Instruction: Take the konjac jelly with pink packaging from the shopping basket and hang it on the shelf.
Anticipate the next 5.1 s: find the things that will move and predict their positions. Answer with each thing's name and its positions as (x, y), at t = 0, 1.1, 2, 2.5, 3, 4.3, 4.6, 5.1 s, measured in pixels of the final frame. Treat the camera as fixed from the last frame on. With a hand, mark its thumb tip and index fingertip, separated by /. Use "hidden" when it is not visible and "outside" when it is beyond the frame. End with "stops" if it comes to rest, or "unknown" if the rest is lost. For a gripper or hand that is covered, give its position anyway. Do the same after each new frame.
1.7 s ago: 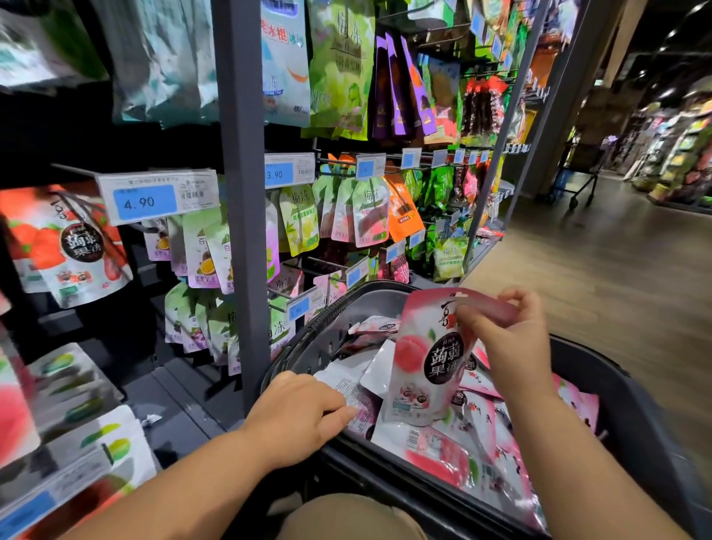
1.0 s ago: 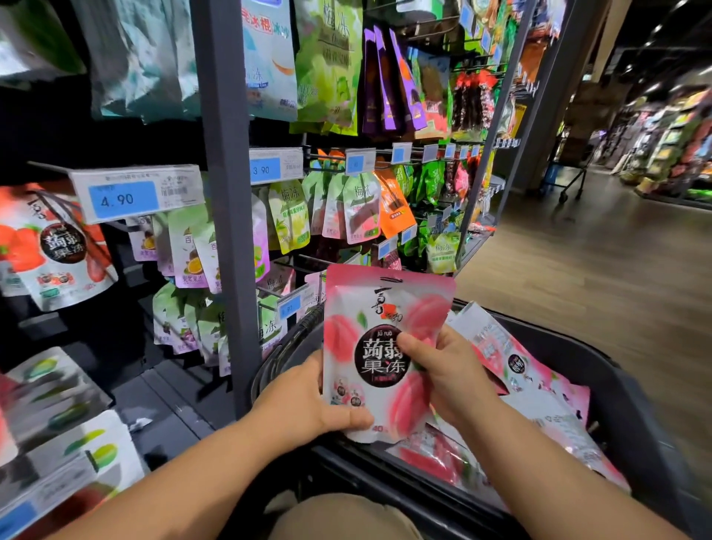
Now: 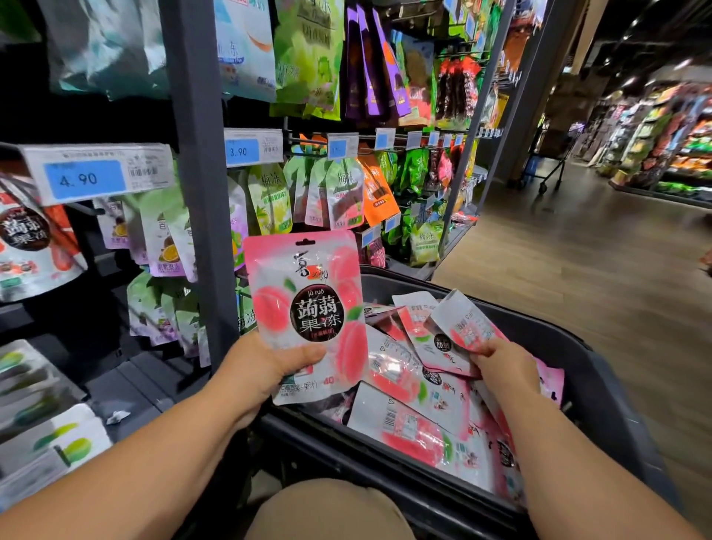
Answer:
pink peach konjac jelly pouch: (310, 315) (306, 314) (267, 313) (267, 316) (275, 314) outside outside hidden
pink peach konjac jelly pouch: (458, 332) (415, 333) (381, 315) (404, 325) (420, 321) (180, 278) (49, 348) outside
left hand: (321, 355)/(318, 339) (321, 354)/(316, 337) (297, 350)/(282, 329) (303, 364)/(283, 339) (299, 356)/(286, 338) outside outside unknown
right hand: (471, 356)/(468, 356) (404, 351)/(448, 324) (415, 329)/(410, 315) (418, 307)/(421, 312) (449, 285)/(444, 292) (149, 388)/(173, 321) (3, 469)/(70, 378) outside

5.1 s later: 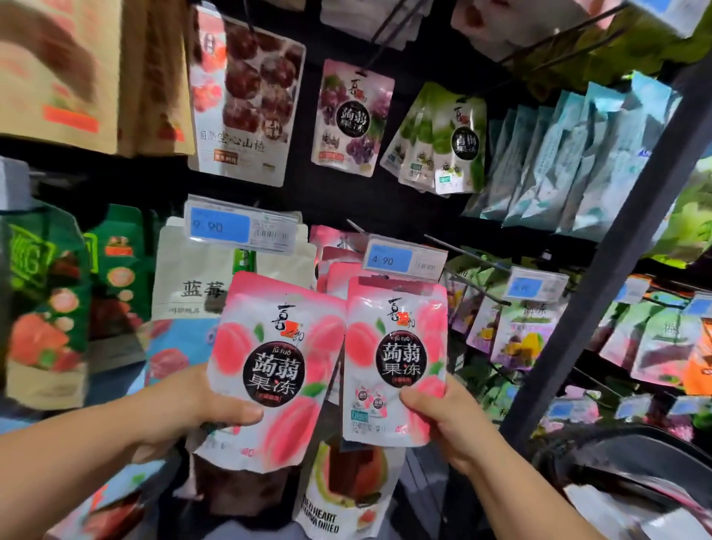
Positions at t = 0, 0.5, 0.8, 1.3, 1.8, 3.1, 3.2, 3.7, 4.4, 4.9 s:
pink peach konjac jelly pouch: (270, 373) (261, 365) (255, 361) (271, 364) (312, 369) (369, 346) (370, 346) (369, 347) (359, 336) (343, 352)
pink peach konjac jelly pouch: (395, 361) (384, 353) (381, 349) (371, 341) (389, 341) hidden hidden hidden hidden hidden
left hand: (268, 431)/(270, 401) (254, 411)/(231, 409) (246, 416)/(215, 404) (279, 414)/(269, 400) (306, 421)/(313, 388) (374, 364)/(344, 339) (370, 359)/(326, 318) (374, 364)/(355, 302) (366, 354)/(359, 300) (452, 423)/(456, 396)
right hand: (397, 403)/(393, 375) (382, 388)/(381, 362) (378, 385)/(377, 359) (370, 367)/(368, 356) (389, 374)/(386, 399) (400, 351)/(402, 371) (400, 351)/(403, 371) (396, 356)/(410, 337) (390, 345)/(407, 324) (476, 374)/(476, 361)

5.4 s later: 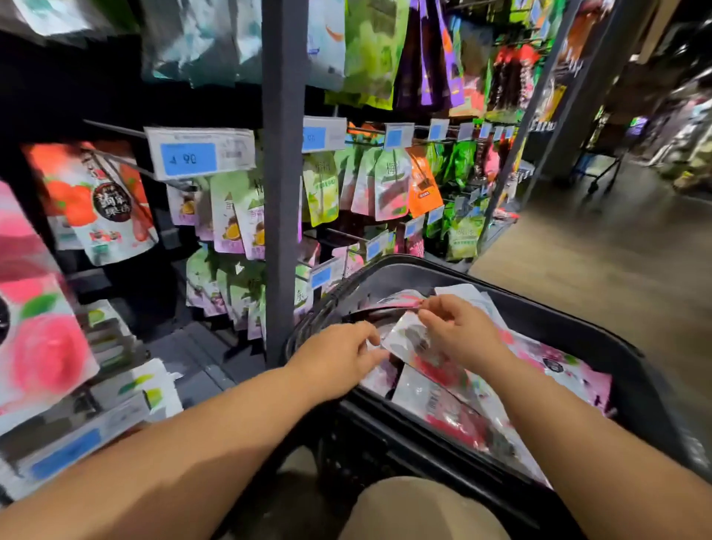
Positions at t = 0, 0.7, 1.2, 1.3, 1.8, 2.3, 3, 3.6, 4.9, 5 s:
pink peach konjac jelly pouch: (465, 303) (470, 321) (469, 317) (469, 316) (472, 318) (507, 316) (489, 317) (508, 325) (393, 294) (397, 297)
left hand: (388, 348)/(380, 341) (388, 357)/(363, 357) (385, 358)/(361, 361) (385, 359)/(361, 361) (386, 357)/(362, 362) (385, 357)/(359, 372) (386, 358)/(360, 377) (389, 358)/(358, 371) (403, 333)/(377, 335) (406, 334)/(381, 334)
right hand: (417, 314)/(420, 316) (466, 367)/(468, 344) (467, 342)/(485, 359) (469, 340)/(483, 354) (485, 341)/(492, 345) (540, 274)/(539, 270) (504, 297)/(513, 258) (525, 309)/(528, 285) (479, 345)/(483, 329) (480, 374)/(476, 340)

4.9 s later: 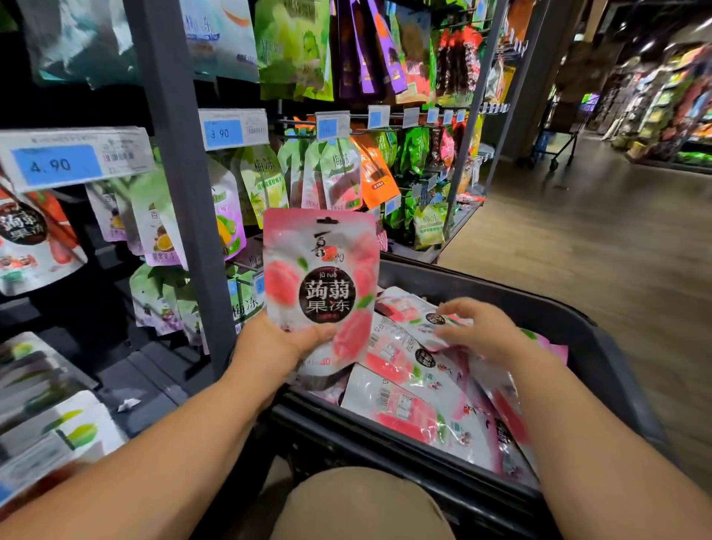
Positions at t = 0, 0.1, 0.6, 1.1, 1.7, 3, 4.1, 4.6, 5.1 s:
pink peach konjac jelly pouch: (323, 292) (324, 294) (325, 296) (329, 298) (329, 299) outside hidden hidden outside
pink peach konjac jelly pouch: (417, 317) (420, 320) (418, 317) (454, 296) (450, 305) (248, 251) outside outside outside
left hand: (341, 331)/(314, 337) (341, 332)/(318, 336) (335, 334)/(312, 333) (340, 339)/(322, 330) (339, 336)/(319, 332) (61, 374)/(6, 382) unknown
right hand: (432, 333)/(435, 316) (435, 362)/(430, 328) (441, 343)/(441, 332) (491, 262)/(491, 271) (486, 260)/(501, 255) (246, 322)/(253, 295) outside outside outside

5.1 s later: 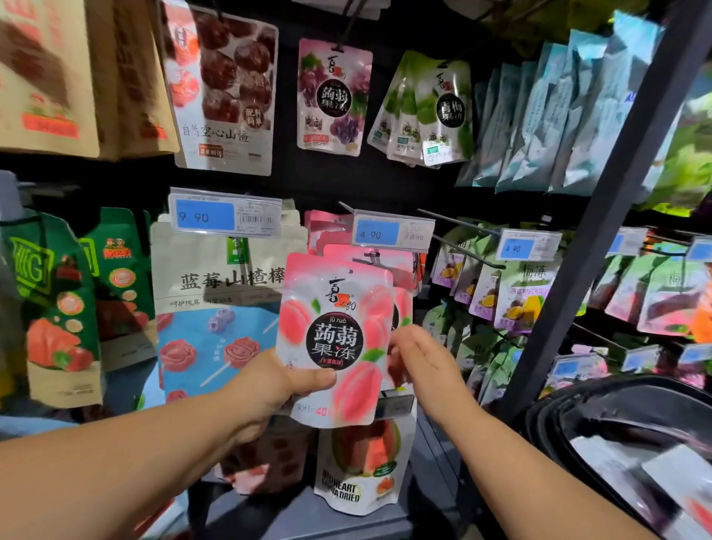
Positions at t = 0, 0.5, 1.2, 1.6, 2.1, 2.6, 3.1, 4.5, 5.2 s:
pink peach konjac jelly pouch: (335, 340) (375, 324) (368, 316) stops
left hand: (340, 386)/(335, 364) (376, 363)/(370, 356) (371, 350)/(334, 290) (367, 355)/(347, 313) (437, 385)/(443, 358) (614, 494)/(605, 464) (638, 519)/(618, 498) (651, 526)/(628, 503) (645, 525)/(625, 503)
right hand: (392, 326)/(391, 356) (395, 334)/(397, 348) (399, 328)/(401, 347) (398, 333)/(412, 358) (453, 341)/(459, 361) (629, 400)/(643, 422) outside outside outside

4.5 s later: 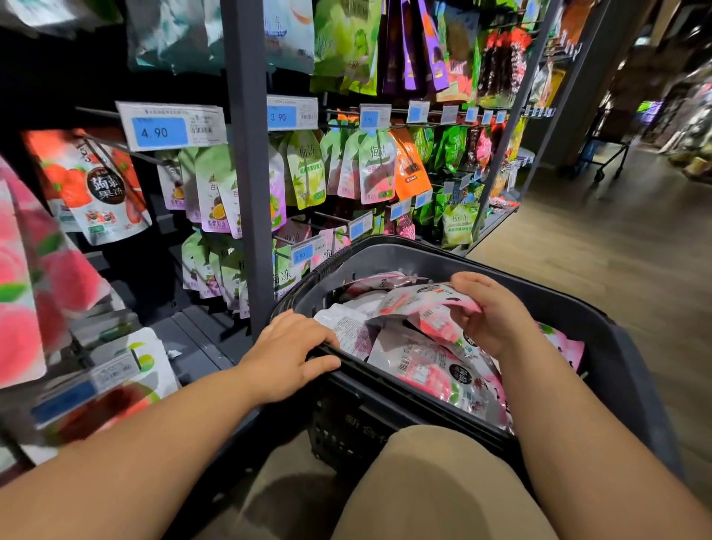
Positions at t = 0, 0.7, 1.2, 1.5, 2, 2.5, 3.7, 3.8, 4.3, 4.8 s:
pink peach konjac jelly pouch: (428, 303) (428, 291) (441, 289) (431, 267) (362, 285) (321, 276) (327, 279) stops
pink peach konjac jelly pouch: hidden (465, 332) hidden hidden hidden (440, 317) (443, 323) (443, 326) (435, 327) (412, 324)
left hand: (338, 358)/(340, 345) (338, 358)/(339, 346) (339, 359)/(339, 348) (350, 356)/(344, 341) (372, 336)/(360, 322) (336, 316)/(296, 329) (343, 324)/(303, 340) (340, 324)/(298, 338) (339, 325)/(311, 337) (341, 326)/(313, 329)
right hand: (448, 286)/(452, 283) (449, 270)/(447, 270) (438, 284)/(447, 282) (434, 263)/(438, 255) (368, 268)/(365, 265) (437, 351)/(451, 347) (439, 337)/(479, 335) (442, 337)/(476, 325) (445, 337)/(452, 320) (453, 348)/(436, 335)

